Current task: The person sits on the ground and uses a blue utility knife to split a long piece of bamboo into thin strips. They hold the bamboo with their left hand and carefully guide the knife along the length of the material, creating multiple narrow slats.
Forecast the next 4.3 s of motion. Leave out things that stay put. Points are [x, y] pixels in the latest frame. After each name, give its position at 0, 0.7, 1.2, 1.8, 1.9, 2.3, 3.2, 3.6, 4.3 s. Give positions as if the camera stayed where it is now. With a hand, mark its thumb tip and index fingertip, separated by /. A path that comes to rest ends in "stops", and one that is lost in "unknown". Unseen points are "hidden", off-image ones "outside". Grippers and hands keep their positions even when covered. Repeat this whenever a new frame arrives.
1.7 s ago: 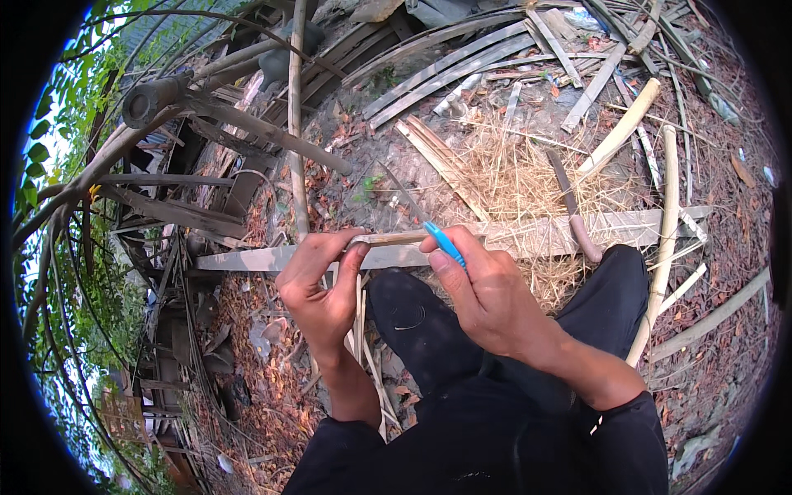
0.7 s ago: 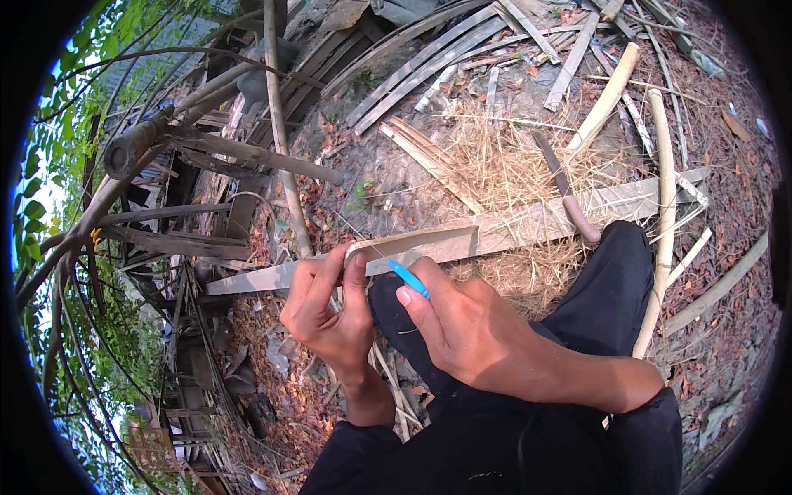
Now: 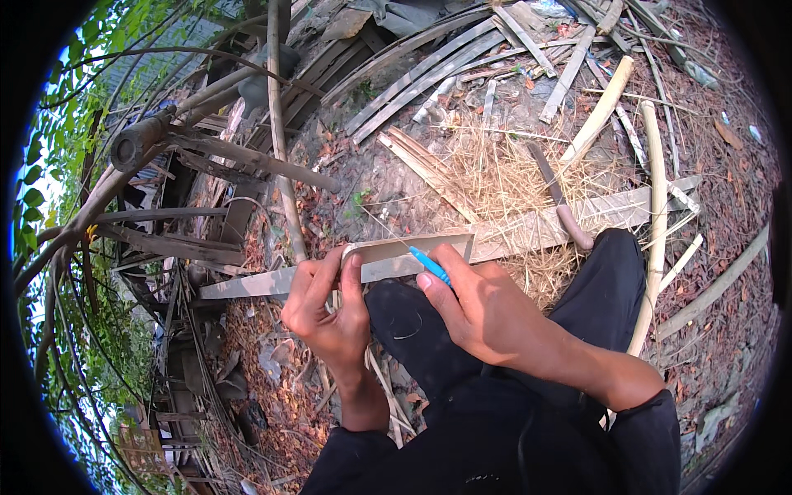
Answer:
blue-handled knife: [413, 251] [447, 264] [390, 276] [394, 275] [398, 276] [399, 271] [380, 264] [432, 261] [452, 263]
left hand: [352, 259]/[341, 247] [341, 259]/[330, 246] [341, 266]/[330, 252] [350, 271]/[339, 256] [349, 271]/[337, 257] [342, 273]/[333, 259] [340, 266]/[326, 251] [349, 269]/[340, 254] [343, 280]/[333, 264]
right hand: [433, 284]/[447, 279] [461, 280]/[477, 285] [416, 311]/[428, 296] [416, 308]/[428, 294] [418, 309]/[427, 295] [425, 297]/[436, 286] [413, 295]/[427, 287] [441, 284]/[451, 278] [459, 282]/[469, 280]

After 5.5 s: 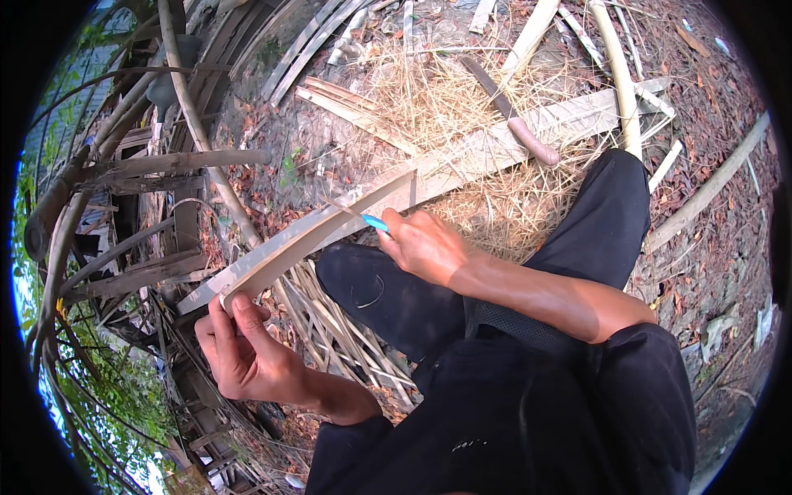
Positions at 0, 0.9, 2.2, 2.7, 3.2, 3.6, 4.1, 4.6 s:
blue-handled knife: [364, 218] [302, 268] [343, 236] [406, 201] [368, 202] [477, 190] [383, 199] [438, 196]
flat bamboo slat being carved: [319, 234] [313, 239] [316, 240] [319, 235] [302, 237] [312, 244] stops
left hand: [236, 303]/[213, 290] [242, 304]/[225, 291] [242, 309]/[228, 295] [240, 308]/[226, 292] [222, 306]/[211, 297] [239, 308]/[225, 296] [239, 312]/[227, 296] [236, 319]/[228, 305]
right hand: [382, 243]/[394, 233] [344, 297]/[352, 274] [370, 251]/[377, 241] [416, 214]/[425, 209] [381, 215]/[391, 208] [482, 196]/[491, 195] [402, 211]/[415, 205] [441, 203]/[453, 203]

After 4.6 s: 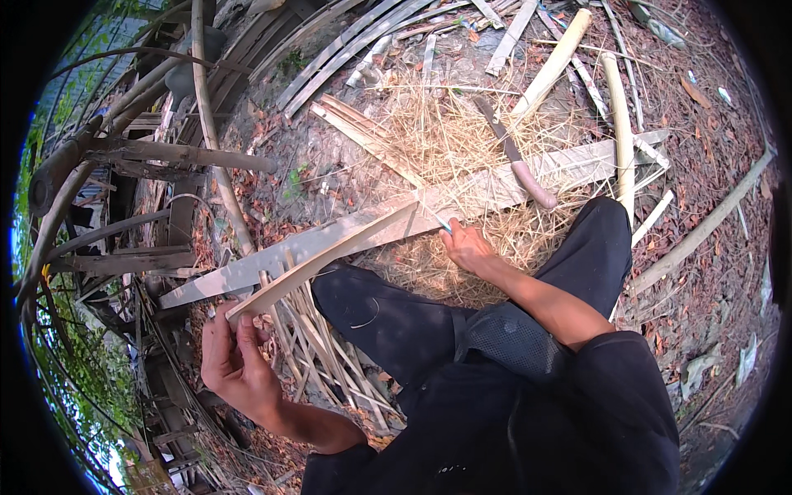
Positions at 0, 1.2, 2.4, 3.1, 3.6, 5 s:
blue-handled knife: [442, 224] [406, 215] [397, 209] [401, 215] [435, 221] [442, 215]
flat bamboo slat being carved: [324, 256] [334, 258] [334, 232] [328, 264] [322, 262] [330, 259]
left hand: [241, 316]/[235, 301] [259, 303]/[250, 287] [216, 280]/[203, 267] [249, 317]/[239, 303] [247, 315]/[239, 300] [240, 322]/[232, 310]
right hand: [444, 231]/[454, 233] [420, 232]/[430, 227] [419, 232]/[425, 225] [415, 233]/[425, 229] [442, 229]/[450, 223] [449, 230]/[458, 228]

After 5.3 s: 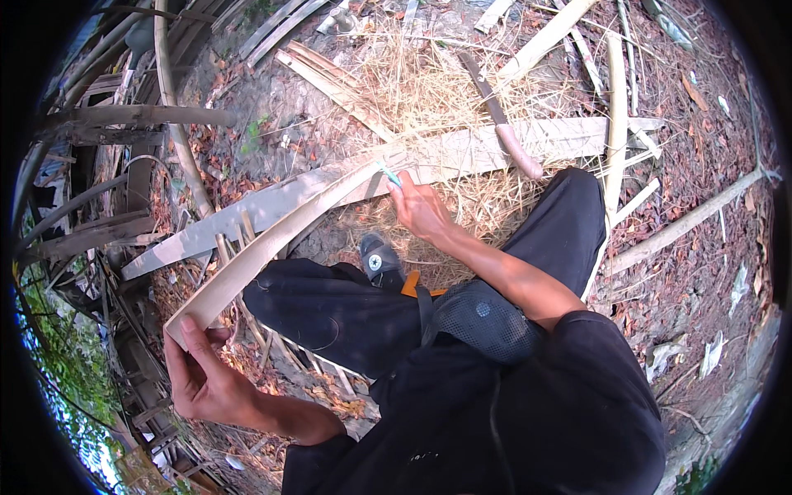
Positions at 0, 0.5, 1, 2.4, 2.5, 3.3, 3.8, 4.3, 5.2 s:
blue-handled knife: [387, 172] [379, 127] [301, 192] [438, 189] [400, 182] [290, 260] [387, 190] [324, 210] [349, 183]
flat bamboo slat being carved: [275, 238] [260, 237] [249, 237] [264, 253] [267, 253] [275, 251] [268, 241] [281, 245] [282, 248]
left hand: [181, 321]/[173, 312] [183, 297]/[160, 281] [224, 287]/[161, 262] [259, 311]/[195, 280] [253, 307]/[199, 278] [250, 312]/[207, 277] [204, 293]/[173, 262] [202, 312]/[181, 272] [186, 297]/[204, 287]
right hand: [392, 189]/[400, 188] [393, 158]/[392, 161] [360, 254]/[370, 220] [451, 202]/[464, 201] [427, 214]/[445, 217] [340, 301]/[362, 284] [403, 217]/[420, 208] [354, 238]/[369, 234] [371, 210]/[383, 201]

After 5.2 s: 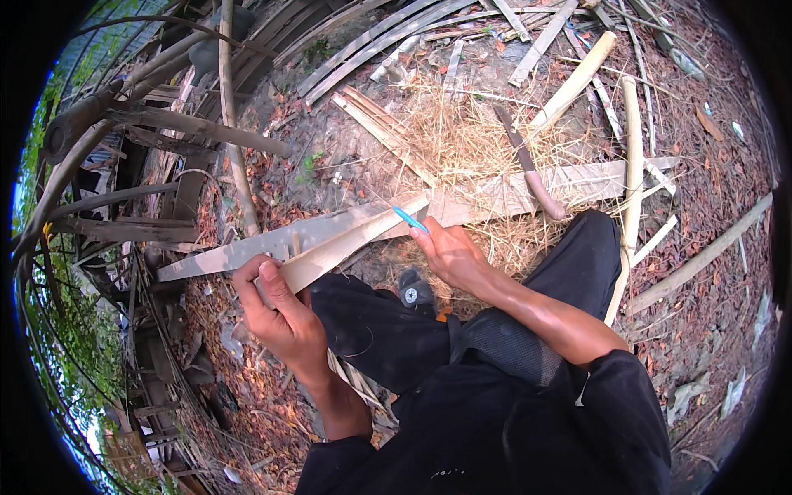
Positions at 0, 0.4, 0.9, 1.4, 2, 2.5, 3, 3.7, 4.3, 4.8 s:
blue-handled knife: [397, 212] [460, 226] [399, 219] [424, 221] [418, 212] [460, 217] [403, 213] [443, 212] [460, 209] [447, 208]
flat bamboo slat being carved: [346, 243] [339, 240] [335, 236] [319, 252] [297, 266] [310, 243] [325, 234] [328, 229] [319, 240] [329, 237]
left hand: [262, 265]/[276, 264] [248, 277]/[263, 275] [245, 276]/[251, 277] [261, 282]/[267, 284] [266, 258]/[265, 260] [253, 246]/[256, 249] [238, 263]/[245, 264] [230, 246]/[235, 249] [235, 259]/[242, 263] [248, 253]/[253, 259]
right hand: [414, 235]/[424, 230] [465, 234]/[477, 237] [409, 233]/[421, 242] [435, 235]/[446, 236] [428, 232]/[447, 238] [462, 230]/[484, 235] [413, 228]/[431, 239] [450, 219]/[468, 227] [461, 213]/[479, 226] [452, 219]/[468, 231]

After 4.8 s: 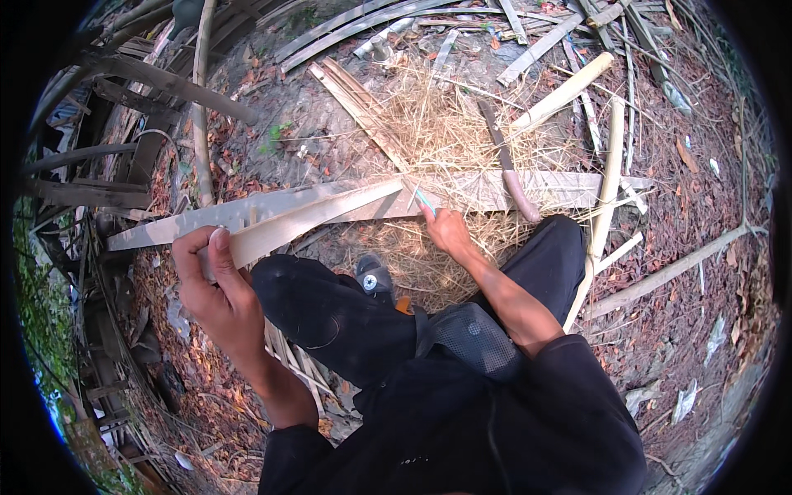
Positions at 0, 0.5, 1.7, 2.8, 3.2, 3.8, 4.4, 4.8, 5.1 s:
blue-handled knife: [418, 196] [391, 191] [404, 198] [411, 196] [408, 201] [416, 200] [302, 244] [327, 249] [308, 256]
flat bamboo slat being carved: [309, 217] [310, 221] [318, 221] [321, 225] [311, 226] [311, 229] [303, 230] stops
left hand: [212, 229]/[217, 236] [219, 250]/[224, 253] [213, 244]/[220, 249] [220, 256]/[226, 262] [203, 266]/[210, 269] [211, 269]/[216, 275] [226, 270]/[223, 260] [241, 273]/[229, 269] [233, 260]/[230, 261]
right hand: [423, 207]/[437, 221] [399, 207]/[411, 223] [407, 211]/[418, 223] [414, 208]/[427, 222] [409, 211]/[424, 225] [415, 207]/[430, 223] [338, 284]/[354, 268] [356, 292]/[379, 282] [346, 303]/[373, 294]

